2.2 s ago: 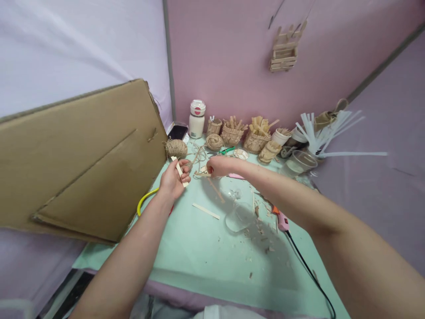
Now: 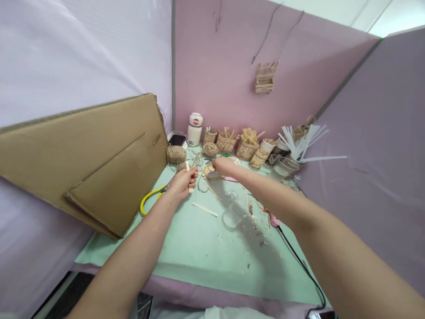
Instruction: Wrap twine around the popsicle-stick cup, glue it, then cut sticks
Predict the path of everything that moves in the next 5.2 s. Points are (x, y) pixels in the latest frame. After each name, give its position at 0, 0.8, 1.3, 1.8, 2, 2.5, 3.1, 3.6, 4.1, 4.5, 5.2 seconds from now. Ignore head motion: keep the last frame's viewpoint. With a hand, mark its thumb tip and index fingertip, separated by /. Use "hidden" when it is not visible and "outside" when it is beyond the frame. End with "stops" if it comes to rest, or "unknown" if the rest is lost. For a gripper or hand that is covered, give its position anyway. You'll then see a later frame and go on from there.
wide popsicle stick: (189, 175) (188, 176) (188, 175) (187, 175) (187, 174) (188, 174) (189, 177) (201, 182) (217, 188) (233, 195) (205, 185)
wide popsicle stick: hidden hidden (207, 173) (207, 173) (207, 173) (209, 174) (209, 148) (266, 178) (284, 184) (270, 207) (221, 196)
left hand: (197, 171)/(197, 170) (198, 172)/(197, 172) (196, 171)/(195, 171) (196, 171)/(195, 170) (196, 171)/(195, 170) (199, 170)/(196, 170) (198, 175)/(197, 173) (209, 184)/(211, 180) (211, 179)/(209, 178) (218, 174)/(222, 189) (205, 173)/(209, 174)

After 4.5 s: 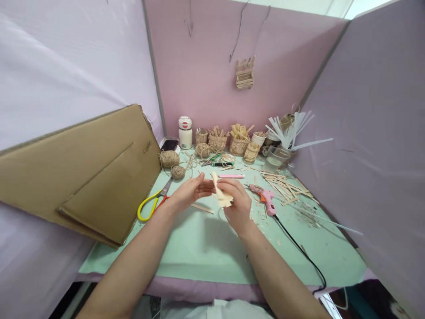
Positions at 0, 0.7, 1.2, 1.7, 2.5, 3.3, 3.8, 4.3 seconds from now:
wide popsicle stick: (221, 191) (197, 185) (196, 183) (199, 183) (204, 208) (206, 208) (203, 210) (166, 197)
wide popsicle stick: (223, 194) (202, 192) (204, 190) (204, 191) (213, 215) (209, 217) (205, 220) (170, 204)
left hand: (206, 172)/(212, 186) (196, 173)/(199, 173) (196, 172)/(200, 174) (200, 176)/(205, 176) (208, 214)/(210, 210) (206, 220)/(210, 218) (204, 217)/(209, 210) (173, 198)/(175, 194)
right hand: (222, 191)/(215, 187) (271, 251)/(270, 265) (231, 257)/(223, 242) (288, 268)/(284, 263) (208, 216)/(206, 204) (206, 212)/(203, 214) (203, 218)/(203, 209) (188, 248)/(184, 228)

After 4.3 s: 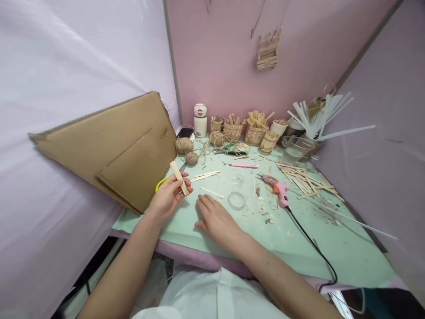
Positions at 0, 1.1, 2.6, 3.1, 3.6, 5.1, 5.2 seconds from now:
wide popsicle stick: (179, 177) (203, 184) (209, 188) (218, 196) (207, 187) (205, 197) (204, 202)
thin popsicle stick: (212, 192) (206, 203) (210, 197) (216, 199) (218, 198) (214, 212) (214, 213)
wide popsicle stick: (179, 178) (202, 185) (208, 189) (217, 198) (206, 188) (205, 199) (204, 203)
left hand: (184, 179)/(186, 176) (197, 184)/(201, 186) (218, 180)/(218, 180) (223, 196)/(223, 196) (215, 181)/(214, 181) (216, 193)/(216, 194) (214, 195)/(216, 195)
right hand: (196, 224)/(194, 206) (222, 203)/(217, 203) (221, 199)/(218, 199) (229, 195)/(231, 199) (232, 194)/(232, 200) (225, 199)/(225, 199) (224, 200)/(223, 200)

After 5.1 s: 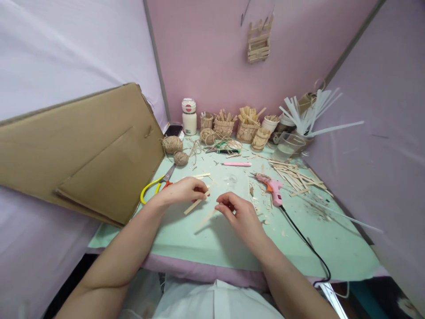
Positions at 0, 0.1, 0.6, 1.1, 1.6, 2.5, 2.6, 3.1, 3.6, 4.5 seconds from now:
yellow and red scissors: (159, 184) (159, 184) (159, 184) (162, 189) (161, 195) (215, 197) (241, 202) (271, 243) (258, 245) (266, 255)
wide popsicle stick: (197, 203) (195, 208) (194, 203) hidden hidden (202, 186) (209, 194) (241, 221) (241, 231) (244, 240)
wide popsicle stick: (197, 203) (195, 208) (196, 203) (195, 190) stops
left hand: (208, 197)/(208, 198) (206, 200)/(208, 198) (204, 196)/(203, 199) (164, 175)/(163, 181) (160, 181)/(159, 187) (202, 180)/(203, 184) (214, 186)/(213, 191) (246, 213)/(244, 211) (246, 223)/(245, 220) (252, 232)/(245, 229)
right hand: (218, 205)/(218, 204) (217, 205)/(216, 206) (214, 196)/(212, 190) (165, 208)/(161, 200) (154, 205)/(158, 193) (212, 207)/(221, 192) (233, 210)/(243, 197) (261, 256)/(269, 249) (250, 257)/(261, 244) (258, 263)/(272, 267)

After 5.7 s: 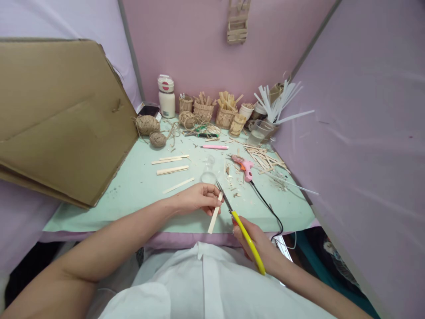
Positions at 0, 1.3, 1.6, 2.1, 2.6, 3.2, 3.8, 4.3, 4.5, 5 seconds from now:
yellow and red scissors: (240, 223) (243, 227) (244, 228) (245, 228) (245, 228) (246, 230) (246, 231) (250, 237) (251, 238) (258, 217)
wide popsicle stick: (215, 214) (210, 213) (209, 214) (206, 207) (206, 207) (205, 205) (205, 206) (203, 210) (203, 211) (199, 147)
left hand: (225, 204)/(222, 202) (222, 208)/(225, 206) (222, 208)/(226, 207) (220, 205)/(226, 207) (220, 206)/(227, 208) (220, 206)/(225, 210) (222, 206)/(226, 210) (217, 212)/(217, 218) (216, 214)/(213, 219) (209, 153)/(205, 157)
right hand: (231, 224)/(236, 235) (235, 230)/(240, 241) (236, 230)/(241, 242) (238, 229)/(241, 242) (237, 229)/(242, 242) (239, 232)/(244, 245) (240, 234)/(244, 245) (245, 242)/(255, 252) (245, 241)/(256, 252) (256, 223)/(255, 232)

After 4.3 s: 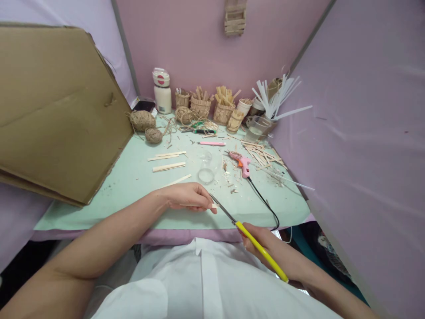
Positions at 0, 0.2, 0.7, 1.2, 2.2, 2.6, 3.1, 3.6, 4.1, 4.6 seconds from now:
yellow and red scissors: (246, 233) (247, 233) (255, 213) (246, 217) (238, 209) (236, 165) (222, 180) (223, 185) stops
wide popsicle stick: (199, 206) (200, 208) (195, 143) (204, 129) (205, 136) (197, 148) (196, 165) (203, 174) (204, 174) (208, 175)
left hand: (214, 208)/(213, 214) (213, 210)/(210, 215) (205, 149)/(201, 153) (211, 134)/(207, 140) (216, 132)/(220, 136) (202, 138)/(211, 143) (206, 148)/(206, 150) (212, 159)/(209, 160) stops
right hand: (241, 237)/(252, 247) (242, 236)/(252, 247) (252, 219)/(251, 227) (240, 226)/(243, 230) (233, 219)/(239, 221) (225, 169)/(231, 176) (214, 185)/(223, 187) (215, 186)/(220, 196) (213, 186)/(218, 197) (213, 186)/(216, 198)

